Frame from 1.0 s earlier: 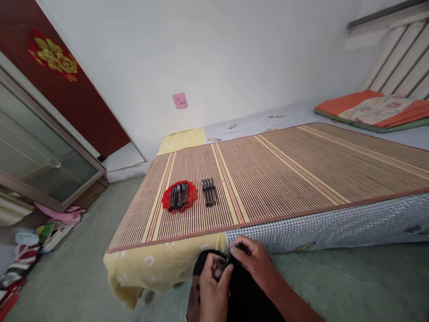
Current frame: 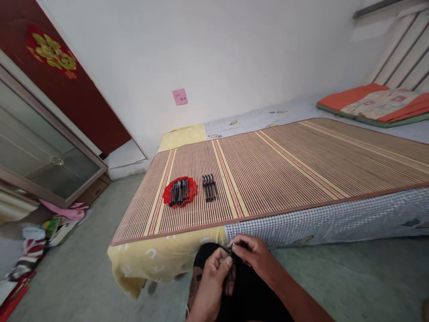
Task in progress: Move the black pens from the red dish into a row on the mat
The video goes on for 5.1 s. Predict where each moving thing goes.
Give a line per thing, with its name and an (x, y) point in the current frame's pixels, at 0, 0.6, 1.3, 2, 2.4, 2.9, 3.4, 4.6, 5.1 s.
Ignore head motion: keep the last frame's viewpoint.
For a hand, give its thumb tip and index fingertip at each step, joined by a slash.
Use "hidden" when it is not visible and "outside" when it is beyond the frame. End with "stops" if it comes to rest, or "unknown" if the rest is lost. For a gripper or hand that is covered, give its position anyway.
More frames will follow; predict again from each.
black pen: (229, 261) (231, 269) (226, 259) (227, 272) (230, 267) (221, 234) (204, 186) (218, 188) (218, 188)
thin pen refill: hidden hidden (243, 244) (239, 253) (241, 254) (230, 214) (224, 193) hidden hidden
left hand: (234, 256)/(231, 265) (231, 258)/(238, 269) (236, 255)/(233, 264) (242, 271)/(239, 277) (239, 267)/(241, 271) (223, 231)/(228, 228) (203, 187)/(206, 185) (219, 200)/(223, 193) (222, 199)/(226, 195)
right hand: (232, 246)/(231, 251) (233, 246)/(229, 252) (252, 225)/(250, 227) (244, 237)/(238, 241) (243, 236)/(241, 241) (220, 223)/(222, 230) (220, 178)/(223, 182) (221, 184)/(221, 186) (222, 181)/(223, 184)

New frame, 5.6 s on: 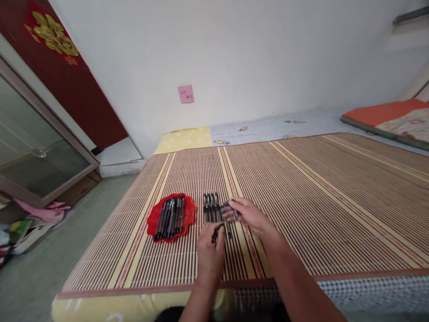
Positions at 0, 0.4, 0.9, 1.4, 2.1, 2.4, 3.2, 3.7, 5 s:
left hand: (222, 227)/(225, 224) (221, 225)/(221, 223) (216, 227)/(214, 219) (206, 226)/(208, 219) (206, 225)/(208, 220) (205, 225)/(208, 220) (207, 226)/(210, 221) (208, 226)/(211, 222) (215, 228)/(218, 227)
right hand: (227, 203)/(226, 205) (214, 209)/(209, 212) (223, 200)/(225, 196) (219, 195)/(222, 194) (222, 196)/(223, 197) (231, 206)/(230, 205) (230, 235)/(226, 220) (231, 227)/(226, 217) (235, 216)/(230, 210)

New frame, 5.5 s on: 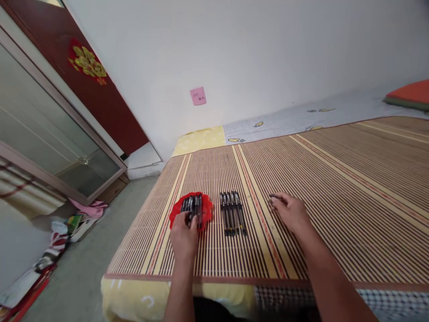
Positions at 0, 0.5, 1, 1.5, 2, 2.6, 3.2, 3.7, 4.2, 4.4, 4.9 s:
black pen: hidden (191, 204) (247, 205) (253, 211) (246, 211) (246, 213) (252, 218) (252, 224) (254, 230) (255, 221) (240, 219)
clear and black pen cap: hidden hidden (250, 196) (258, 203) (269, 196) hidden hidden hidden hidden hidden hidden
thin pen refill: hidden hidden hidden hidden hidden hidden hidden hidden hidden (274, 203) (250, 233)
left hand: (196, 216)/(193, 213) (192, 210)/(190, 212) (248, 212)/(244, 209) (255, 217)/(253, 221) (249, 216)/(247, 210) (246, 216)/(249, 213) (252, 214)/(254, 226) (256, 215)/(252, 224) (259, 218)/(257, 228) (257, 220)/(254, 229) (251, 215)/(249, 223)
right hand: (273, 199)/(269, 196) (275, 197)/(272, 195) (264, 198)/(258, 198) (260, 199)/(257, 202) (267, 196)/(267, 200) (252, 200)/(254, 203) (254, 204)/(252, 204) (255, 205)/(253, 205) (263, 198)/(260, 197) (290, 187)/(291, 188) (247, 210)/(250, 213)

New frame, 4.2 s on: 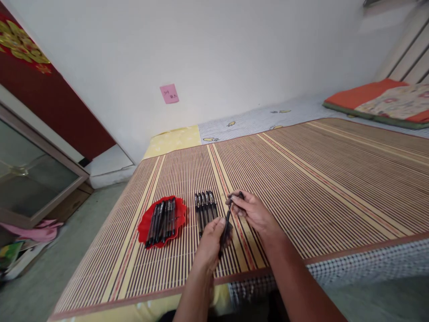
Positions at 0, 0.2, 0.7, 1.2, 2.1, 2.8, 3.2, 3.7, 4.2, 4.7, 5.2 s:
black pen: (225, 230) (226, 221) (212, 221) (215, 221) (221, 213) (220, 211) (221, 210) (220, 212) (220, 215) stops
clear and black pen cap: hidden hidden hidden hidden hidden hidden hidden hidden (221, 211) (231, 198) (218, 193)
thin pen refill: hidden (243, 201) (222, 233) (228, 226) hidden hidden hidden hidden hidden hidden hidden
left hand: (229, 218)/(229, 227) (227, 220)/(226, 229) (222, 216)/(221, 223) (216, 222)/(220, 221) (230, 239)/(233, 226) (229, 233)/(231, 227) (231, 232)/(231, 226) (224, 218)/(227, 215) (223, 218)/(221, 219) (200, 211)/(199, 213) (196, 211)/(196, 213)
right hand: (232, 198)/(230, 196) (255, 184)/(256, 184) (219, 211)/(222, 213) (225, 203)/(227, 208) (225, 205)/(223, 204) (223, 205)/(223, 204) (225, 204)/(224, 204) (227, 195)/(221, 198) (218, 205)/(213, 206) (228, 195)/(228, 194) (215, 192)/(219, 191)

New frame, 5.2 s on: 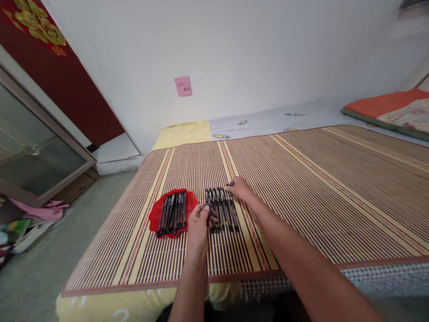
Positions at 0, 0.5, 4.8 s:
left hand: (211, 205)/(209, 207) (212, 205)/(210, 208) outside/(208, 313)
right hand: (225, 189)/(229, 188) (229, 190)/(228, 192) (259, 318)/(247, 313)

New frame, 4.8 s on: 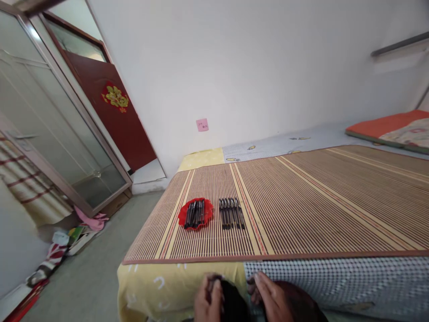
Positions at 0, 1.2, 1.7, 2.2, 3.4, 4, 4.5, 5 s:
black pen: hidden (206, 214) (250, 282) (256, 304) (253, 308) (252, 307) (255, 315) (249, 313)
clear and black pen cap: hidden (205, 202) (250, 270) (270, 269) hidden hidden hidden hidden
left hand: (218, 279)/(222, 280) (208, 214)/(205, 216) (257, 290)/(251, 298) (262, 305)/(258, 312) (254, 295)/(258, 312) (254, 299)/(253, 309) (255, 300)/(261, 317) (249, 292)/(249, 302)
right hand: (256, 275)/(251, 283) (256, 268)/(250, 279) (250, 276)/(251, 282) (271, 264)/(270, 267) (252, 281)/(251, 284) (252, 282)/(250, 285) (258, 278)/(256, 278) (288, 249)/(289, 250)

